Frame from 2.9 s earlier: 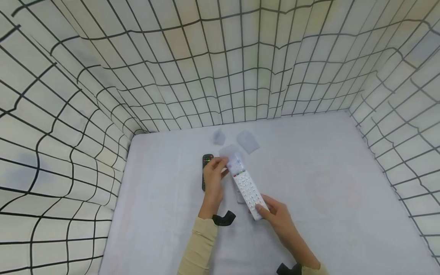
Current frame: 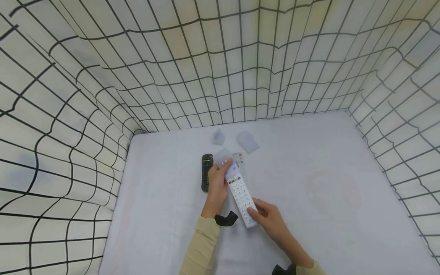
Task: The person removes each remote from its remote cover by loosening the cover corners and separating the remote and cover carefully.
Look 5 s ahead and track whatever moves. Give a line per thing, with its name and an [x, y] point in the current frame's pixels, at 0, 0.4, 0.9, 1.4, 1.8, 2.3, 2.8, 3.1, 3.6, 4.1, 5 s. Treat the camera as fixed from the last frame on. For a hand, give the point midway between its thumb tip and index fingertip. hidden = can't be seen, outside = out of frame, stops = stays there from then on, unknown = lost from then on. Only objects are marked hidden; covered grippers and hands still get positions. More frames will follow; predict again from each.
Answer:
white remote control: [241, 196] [245, 191] [242, 194] [241, 193] [242, 194] [243, 196] [244, 198] [243, 198] [243, 199] [243, 197] [250, 196]
translucent remote cover: [225, 163] [234, 159] [231, 160] [229, 159] [230, 158] [231, 158] [231, 159] [232, 159] [232, 159] [227, 158] [205, 149]
left hand: [221, 159] [219, 164] [218, 162] [216, 159] [216, 158] [217, 158] [217, 158] [218, 158] [229, 161] [225, 158] [204, 150]
right hand: [237, 202] [241, 198] [239, 201] [238, 200] [239, 201] [240, 202] [240, 202] [241, 203] [240, 204] [240, 203] [248, 202]

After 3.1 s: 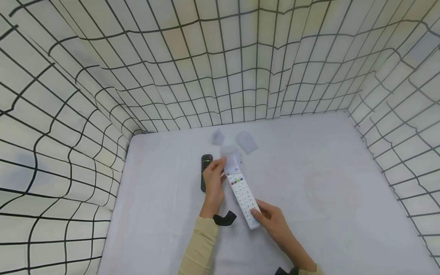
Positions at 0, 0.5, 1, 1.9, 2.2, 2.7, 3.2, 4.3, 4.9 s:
white remote control: [243, 198] [243, 199] [242, 198] [249, 196] [255, 194] [265, 183] [274, 177] [276, 180] [276, 180]
translucent remote cover: [231, 160] [231, 159] [226, 159] [205, 149] [194, 146] [188, 145] [188, 146] [187, 148] [187, 149]
left hand: [218, 158] [229, 162] [224, 158] [204, 150] [189, 148] [181, 150] [178, 150] [176, 151] [169, 159]
right hand: [240, 203] [240, 204] [240, 203] [247, 203] [251, 199] [261, 190] [269, 184] [274, 186] [274, 187]

